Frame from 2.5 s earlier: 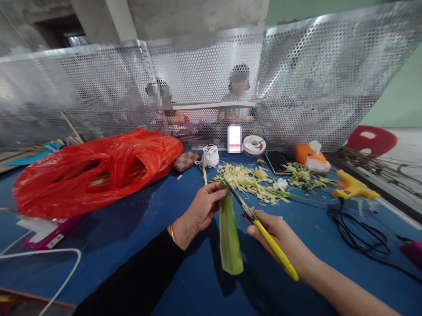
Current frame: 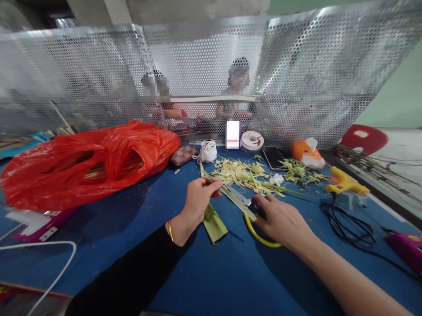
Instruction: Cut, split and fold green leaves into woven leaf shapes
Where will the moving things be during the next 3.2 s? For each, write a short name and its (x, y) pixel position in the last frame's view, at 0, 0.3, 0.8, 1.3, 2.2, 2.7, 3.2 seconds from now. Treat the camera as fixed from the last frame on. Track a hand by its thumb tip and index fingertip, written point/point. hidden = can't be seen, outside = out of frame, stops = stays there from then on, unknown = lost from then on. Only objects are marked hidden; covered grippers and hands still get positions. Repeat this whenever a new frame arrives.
narrow pale green leaf strip: (231, 196) (236, 202) (235, 199) (242, 196) (243, 197) stops
left hand: (222, 182)/(221, 182) (226, 186)/(225, 186) (222, 179)/(222, 184) (248, 200)/(241, 205) (247, 208)/(244, 210) (252, 206)/(246, 211) (252, 204)/(246, 212)
right hand: (258, 215)/(254, 203) (251, 206)/(248, 212) (251, 213)/(256, 222) (247, 206)/(252, 213) stops

